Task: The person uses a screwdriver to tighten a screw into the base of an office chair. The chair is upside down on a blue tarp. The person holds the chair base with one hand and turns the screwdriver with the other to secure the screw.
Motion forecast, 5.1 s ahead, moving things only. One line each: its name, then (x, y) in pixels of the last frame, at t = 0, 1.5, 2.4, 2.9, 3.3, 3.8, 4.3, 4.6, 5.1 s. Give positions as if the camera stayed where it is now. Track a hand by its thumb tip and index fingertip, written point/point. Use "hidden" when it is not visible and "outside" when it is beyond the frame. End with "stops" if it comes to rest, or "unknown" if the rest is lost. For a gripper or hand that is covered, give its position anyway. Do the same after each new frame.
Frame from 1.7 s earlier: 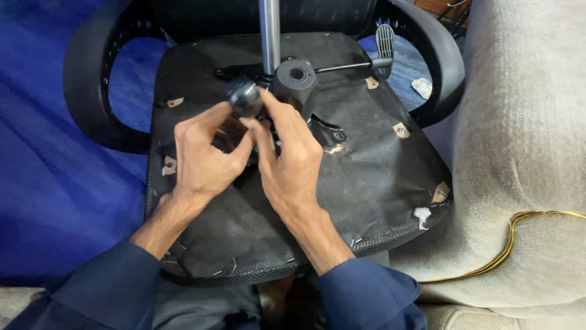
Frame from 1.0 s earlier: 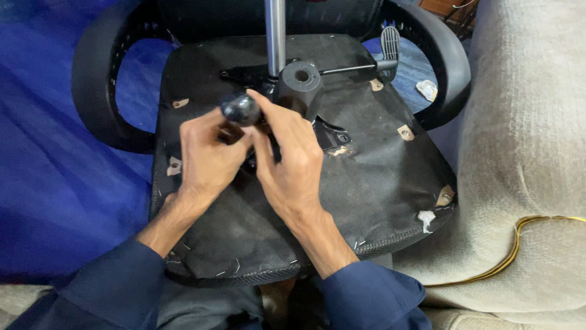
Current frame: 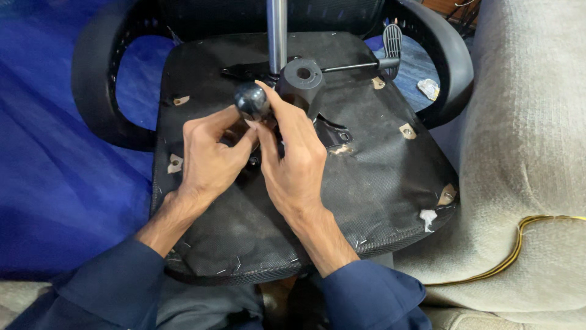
black-handled screwdriver: (252, 103) (243, 107) (251, 130) (249, 130) (247, 123) (242, 125) (238, 118) (249, 107) (248, 109)
left hand: (259, 123)/(255, 110) (254, 123)/(252, 107) (262, 132)/(253, 114) (264, 130)/(253, 113) (254, 126)/(253, 109) (260, 130)/(248, 111) (254, 127)/(245, 105) (256, 126)/(250, 99) (256, 131)/(250, 107)
right hand: (256, 120)/(264, 87) (253, 125)/(258, 87) (241, 132)/(255, 87) (243, 137)/(254, 94) (236, 142)/(260, 96) (230, 143)/(254, 95) (230, 141)/(253, 94) (246, 124)/(262, 82) (247, 125)/(261, 83)

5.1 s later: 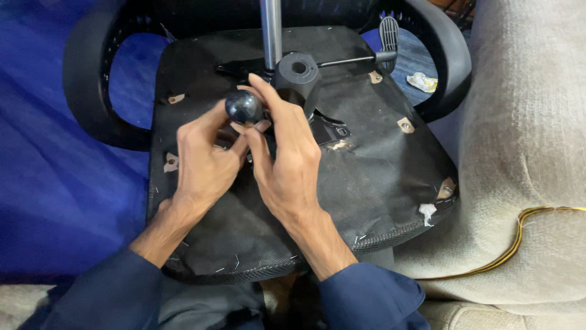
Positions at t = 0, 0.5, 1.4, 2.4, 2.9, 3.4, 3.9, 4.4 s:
black-handled screwdriver: (244, 108) (251, 112) (250, 133) (261, 178) (276, 170) (260, 183) (261, 181) (267, 183)
left hand: (252, 130)/(246, 106) (261, 132)/(259, 110) (255, 137)/(247, 114) (256, 131)/(279, 137) (270, 147)/(271, 157) (260, 138)/(268, 144) (264, 146)/(251, 161) (264, 145)/(260, 156)
right hand: (242, 125)/(255, 82) (247, 123)/(270, 79) (245, 136)/(257, 90) (263, 138)/(270, 149) (249, 170)/(272, 162) (266, 153)/(278, 154) (243, 173)/(275, 158) (268, 161)/(277, 150)

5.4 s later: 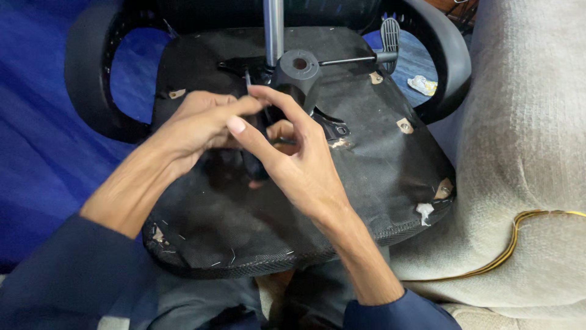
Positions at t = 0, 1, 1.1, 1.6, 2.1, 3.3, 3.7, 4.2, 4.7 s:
black-handled screwdriver: (254, 151) (270, 66) (274, 65) (275, 71) (233, 86) (218, 104) (194, 114) (190, 123) (193, 109)
left hand: (257, 100)/(253, 121) (261, 98)/(254, 69) (264, 98)/(256, 68) (269, 99)/(262, 81) (259, 102)/(240, 75) (238, 90)/(239, 78) (234, 101)/(227, 115) (225, 105)/(226, 96) (224, 109)/(220, 93)
right hand: (233, 129)/(249, 91) (247, 73)/(269, 69) (249, 70)/(270, 65) (249, 76)/(272, 67) (224, 95)/(236, 57) (217, 114)/(224, 77) (197, 127)/(196, 93) (194, 146)/(176, 105) (197, 125)/(185, 88)

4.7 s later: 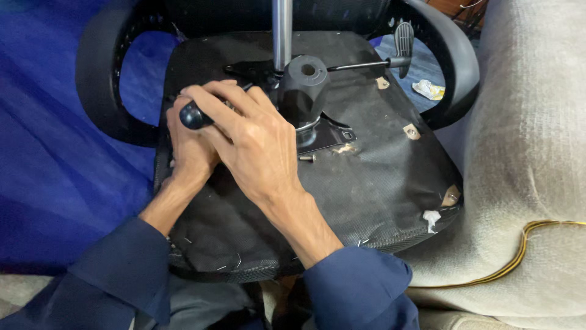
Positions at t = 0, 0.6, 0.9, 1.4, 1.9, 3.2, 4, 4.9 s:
black-handled screwdriver: (200, 112) (172, 89) (173, 86) (170, 96) (170, 98) (169, 100) (172, 101) (173, 107)
left hand: (230, 112)/(226, 95) (225, 99)/(221, 78) (210, 97)/(205, 93) (205, 96)/(199, 91) (205, 99)/(196, 89) (209, 99)/(199, 91) (177, 96)/(187, 89) (209, 106)/(195, 92)
right hand: (204, 128)/(192, 91) (183, 103)/(157, 57) (176, 101)/(167, 59) (187, 105)/(169, 71) (179, 112)/(157, 73) (175, 114)/(154, 77) (170, 113)/(159, 77) (175, 122)/(162, 84)

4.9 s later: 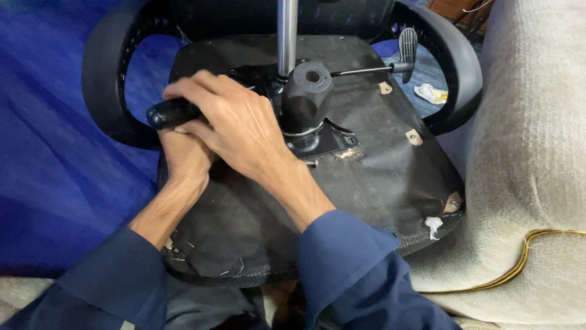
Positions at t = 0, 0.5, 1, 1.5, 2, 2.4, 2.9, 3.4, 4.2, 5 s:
left hand: (215, 110)/(201, 96) (219, 107)/(212, 100) (220, 103)/(208, 88) (217, 109)/(209, 98) (220, 111)/(213, 91) (202, 109)/(199, 95) (216, 108)/(209, 89) (214, 106)/(208, 94) (220, 107)/(212, 96) (217, 105)/(208, 88)
right hand: (182, 127)/(169, 89) (186, 122)/(178, 88) (181, 122)/(171, 83) (185, 122)/(175, 87) (182, 126)/(165, 87) (180, 131)/(167, 88) (183, 134)/(170, 83) (181, 135)/(168, 86) (190, 123)/(187, 88) (183, 125)/(164, 83)

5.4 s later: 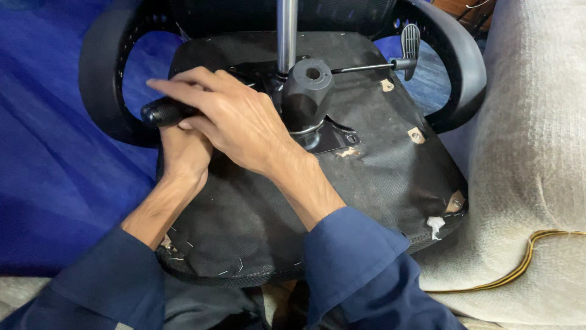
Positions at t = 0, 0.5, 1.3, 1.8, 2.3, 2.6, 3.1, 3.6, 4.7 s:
left hand: (212, 104)/(205, 89) (211, 105)/(202, 89) (181, 95)/(200, 87) (175, 92)/(197, 84) (175, 98)/(198, 86) (220, 107)/(211, 96) (219, 108)/(205, 91) (217, 107)/(207, 93) (183, 98)/(196, 87)
right hand: (184, 124)/(158, 83) (179, 128)/(156, 77) (184, 118)/(180, 83) (178, 123)/(171, 78) (182, 129)/(174, 83) (183, 123)/(173, 83) (185, 123)/(172, 86) (182, 124)/(178, 88) (179, 123)/(177, 86)

